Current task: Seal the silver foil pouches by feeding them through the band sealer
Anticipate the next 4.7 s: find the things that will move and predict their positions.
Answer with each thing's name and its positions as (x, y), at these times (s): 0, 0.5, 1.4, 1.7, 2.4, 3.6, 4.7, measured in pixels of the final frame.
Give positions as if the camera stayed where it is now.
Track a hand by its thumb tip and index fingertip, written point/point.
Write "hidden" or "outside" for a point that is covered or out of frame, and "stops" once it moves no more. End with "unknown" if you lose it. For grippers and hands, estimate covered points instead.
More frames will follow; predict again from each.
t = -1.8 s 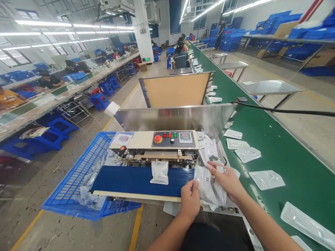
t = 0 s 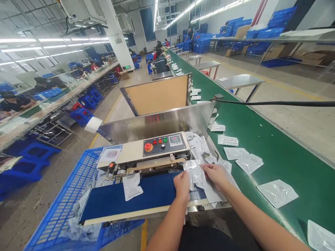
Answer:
silver foil pouch: (195, 174) (185, 181) (185, 181) (185, 181) hidden hidden hidden
silver foil pouch: hidden hidden hidden hidden (217, 176) (154, 184) (154, 184)
silver foil pouch: hidden hidden hidden hidden (229, 192) (197, 181) (178, 177)
left hand: (188, 168)/(190, 173) (162, 179)/(159, 176) (217, 183)/(210, 182) (201, 188)/(196, 187) (214, 182)/(216, 183) (194, 177)/(196, 174) (165, 173)/(168, 175)
right hand: (198, 164)/(201, 169) (243, 208)/(242, 218) unknown

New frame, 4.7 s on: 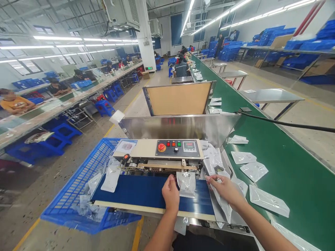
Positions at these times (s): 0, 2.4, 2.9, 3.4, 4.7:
silver foil pouch: hidden outside outside hidden (176, 182)
left hand: (174, 176)/(175, 178) (210, 176)/(207, 175) (198, 179)/(194, 179) (185, 183)/(183, 182) (188, 190)/(182, 179)
right hand: (206, 176)/(209, 183) outside outside unknown

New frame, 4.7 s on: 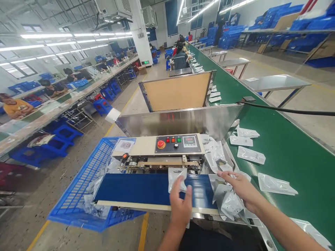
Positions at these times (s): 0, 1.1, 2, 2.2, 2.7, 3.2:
silver foil pouch: (177, 179) (122, 178) hidden hidden hidden hidden
silver foil pouch: (222, 193) (184, 179) (140, 174) (140, 174) (140, 174) hidden
silver foil pouch: (231, 205) hidden (214, 180) (199, 178) (170, 179) (170, 179)
silver foil pouch: hidden hidden (239, 198) (225, 192) (211, 190) (216, 188)
left hand: (190, 187)/(184, 176) (187, 180)/(181, 174) (203, 171)/(201, 184) (188, 169)/(190, 181) (206, 187)/(207, 182) (207, 177)/(207, 180)

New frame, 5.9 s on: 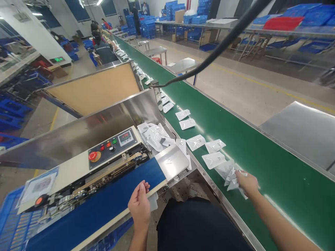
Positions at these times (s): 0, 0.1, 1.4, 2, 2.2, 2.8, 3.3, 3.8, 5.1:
silver foil pouch: (226, 169) (221, 161) (88, 197) (32, 229) (32, 229) (32, 229) hidden hidden hidden
silver foil pouch: hidden hidden (154, 166) (147, 175) (148, 173) (153, 167) (132, 180) (102, 200) (102, 200)
silver foil pouch: (232, 181) (228, 175) (130, 185) (131, 198) (142, 192) (149, 184) (136, 191) (125, 185) (131, 175)
silver foil pouch: hidden hidden (173, 171) (175, 175) (176, 176) (179, 179) (171, 183) (162, 181) (167, 169)
left hand: (142, 183)/(144, 182) (147, 182)/(148, 180) (130, 182)/(132, 180) (146, 170)/(157, 175) (146, 169)/(156, 176) (148, 161)/(154, 171) (123, 183)/(130, 181) (144, 171)/(153, 164) (140, 167)/(145, 169)
right hand: (234, 168)/(233, 171) (232, 167)/(232, 168) (156, 152)/(162, 156) (156, 166)/(163, 169) (157, 169)/(162, 167) (164, 162)/(166, 164) (155, 164)/(159, 166) (153, 167)/(157, 164) (151, 162)/(157, 162)

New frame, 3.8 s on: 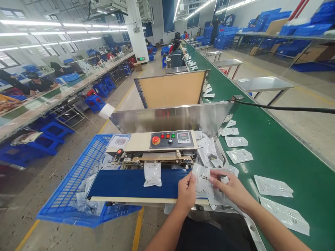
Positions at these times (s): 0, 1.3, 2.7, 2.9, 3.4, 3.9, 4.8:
silver foil pouch: (203, 181) (191, 172) (124, 169) (124, 169) hidden hidden hidden
silver foil pouch: (219, 197) (220, 187) (204, 174) (195, 172) (170, 169) hidden hidden
left hand: (196, 174)/(201, 172) (184, 166)/(186, 171) (197, 171)/(196, 173) (189, 169)/(189, 172) (166, 174)/(158, 168) (249, 196)/(241, 191) (302, 248)/(287, 237)
right hand: (208, 176)/(207, 174) (199, 169)/(203, 172) (210, 170)/(211, 175) (199, 165)/(202, 169) (228, 209)/(224, 213) unknown

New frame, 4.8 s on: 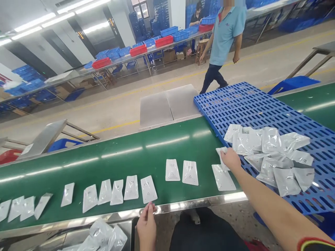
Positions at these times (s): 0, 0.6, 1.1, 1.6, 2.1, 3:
bunch of silver foil pouches: (224, 158) (236, 181) (225, 188) hidden hidden (170, 187)
silver foil pouch: (172, 170) (178, 171) (179, 198) (168, 211) (154, 212) (133, 198)
silver foil pouch: (190, 172) (190, 172) (190, 172) hidden hidden (176, 182)
left hand: (152, 205)/(152, 204) (180, 159)/(176, 158) (178, 182)/(178, 186) (161, 207)/(162, 209) (142, 205)/(146, 206) (123, 186)/(124, 189)
right hand: (223, 151)/(226, 152) (230, 167)/(231, 163) (216, 173)/(218, 174) unknown

